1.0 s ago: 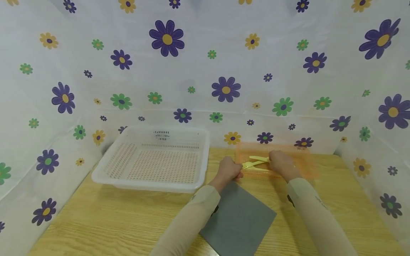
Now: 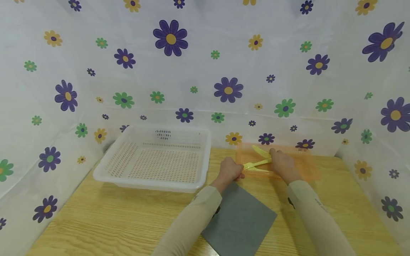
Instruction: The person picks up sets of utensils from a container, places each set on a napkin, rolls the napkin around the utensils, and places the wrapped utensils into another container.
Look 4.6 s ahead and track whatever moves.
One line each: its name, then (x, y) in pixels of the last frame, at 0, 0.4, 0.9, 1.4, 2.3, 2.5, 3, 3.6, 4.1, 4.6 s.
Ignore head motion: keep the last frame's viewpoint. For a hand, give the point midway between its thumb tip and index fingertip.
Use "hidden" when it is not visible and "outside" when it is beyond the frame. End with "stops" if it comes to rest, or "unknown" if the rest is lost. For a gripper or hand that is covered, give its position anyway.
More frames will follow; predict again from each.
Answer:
yellow plastic knife: (268, 156) (267, 158) (267, 159) (266, 159) (267, 151) (269, 146) (274, 144) (263, 153) (255, 160) (240, 174)
left hand: (232, 168) (232, 168) (233, 168) (233, 168) (229, 167) (229, 168) (228, 169) (226, 169) (227, 176) (224, 190)
right hand: (262, 156) (261, 157) (260, 158) (260, 158) (258, 148) (261, 145) (264, 141) (253, 149) (246, 157) (231, 170)

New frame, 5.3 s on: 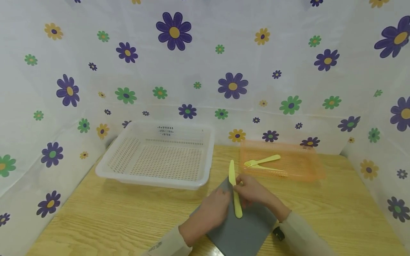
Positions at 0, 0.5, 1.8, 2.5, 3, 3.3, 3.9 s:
yellow plastic knife: (234, 189) (230, 195) (227, 202) stops
right hand: (226, 183) (223, 190) (222, 198) (222, 198) (222, 197) (225, 197) (226, 196)

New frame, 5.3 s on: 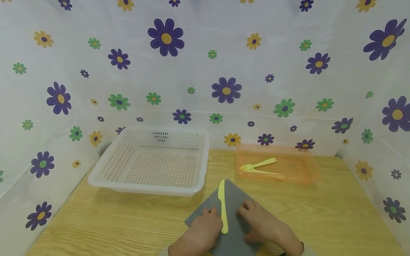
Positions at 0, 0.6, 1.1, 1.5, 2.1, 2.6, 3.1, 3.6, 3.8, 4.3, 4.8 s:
left hand: (207, 229) (207, 229) (207, 229) (207, 228) (206, 229) (207, 226) (221, 206) (232, 176) (231, 168) (227, 160) (231, 168)
right hand: (231, 222) (232, 223) (232, 223) (232, 223) (232, 223) (232, 220) (239, 199) (245, 180) (248, 170) (248, 160) (247, 160)

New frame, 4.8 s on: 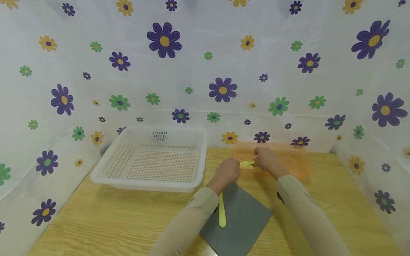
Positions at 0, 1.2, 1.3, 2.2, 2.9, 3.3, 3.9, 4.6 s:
yellow plastic fork: (251, 163) (252, 162) (251, 162) (250, 159) (252, 157) (253, 154) (255, 151) (258, 145)
right hand: (244, 157) (246, 163) (245, 163) (245, 160) (246, 159) (247, 157) (250, 155) (249, 149)

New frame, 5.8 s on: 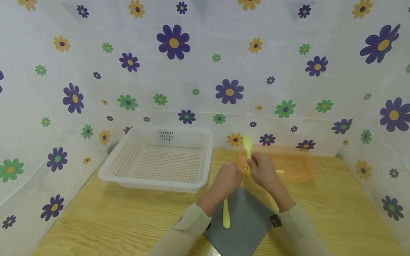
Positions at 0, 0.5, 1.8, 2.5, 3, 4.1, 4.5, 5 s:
yellow plastic fork: (249, 159) (244, 167) (238, 193) (234, 200) stops
left hand: (228, 172) (226, 179) (222, 196) (217, 207) (216, 212) (215, 212) (215, 211) (216, 209)
right hand: (240, 160) (234, 166) (229, 191) (226, 198) (226, 200) (224, 204) (226, 206) (227, 205)

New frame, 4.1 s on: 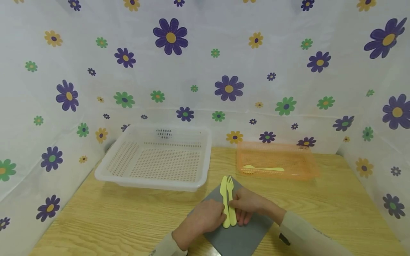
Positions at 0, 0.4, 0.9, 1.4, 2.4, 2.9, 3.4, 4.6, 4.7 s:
left hand: (214, 211) (215, 210) (215, 208) (213, 209) (211, 213) (210, 214) (212, 211) (233, 174) (235, 169)
right hand: (224, 203) (226, 205) (227, 204) (226, 202) (235, 213) (235, 213) (235, 212) (250, 176) (254, 170)

